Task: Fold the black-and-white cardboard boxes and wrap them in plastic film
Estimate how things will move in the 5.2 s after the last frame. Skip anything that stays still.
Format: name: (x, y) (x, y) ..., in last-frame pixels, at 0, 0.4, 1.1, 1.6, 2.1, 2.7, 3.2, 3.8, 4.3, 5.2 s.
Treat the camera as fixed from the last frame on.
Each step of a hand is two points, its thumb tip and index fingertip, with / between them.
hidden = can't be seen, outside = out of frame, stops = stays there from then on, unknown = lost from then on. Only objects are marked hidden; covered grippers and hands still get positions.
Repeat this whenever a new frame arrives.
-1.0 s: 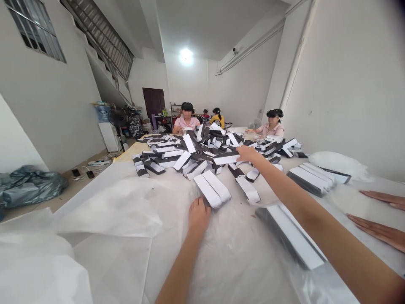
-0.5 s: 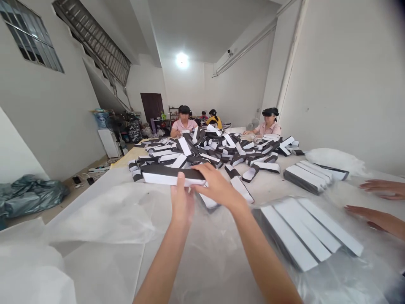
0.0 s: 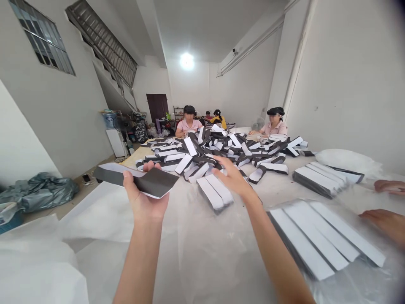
black-and-white cardboard box: (137, 180) (145, 182) (172, 178) (189, 192) (194, 180) (192, 187) (196, 198) (191, 195) (191, 195) (189, 191)
black-and-white cardboard box: (244, 184) (242, 183) (236, 160) (199, 189) (213, 175) (225, 159) (213, 167) (198, 177) (194, 178) (194, 177)
left hand: (126, 170)/(142, 167) (140, 173)/(151, 170) (172, 168)/(176, 169) (195, 179)/(197, 176) (198, 196)/(186, 163) (190, 172)/(193, 169) (191, 167)/(201, 171) (186, 168)/(194, 169) (187, 169)/(190, 168) (177, 173)/(193, 168)
right hand: (214, 170)/(212, 157) (242, 196)/(255, 183) (236, 166)/(233, 158) (207, 200)/(193, 186) (213, 169)/(205, 179) (222, 155)/(211, 159) unknown

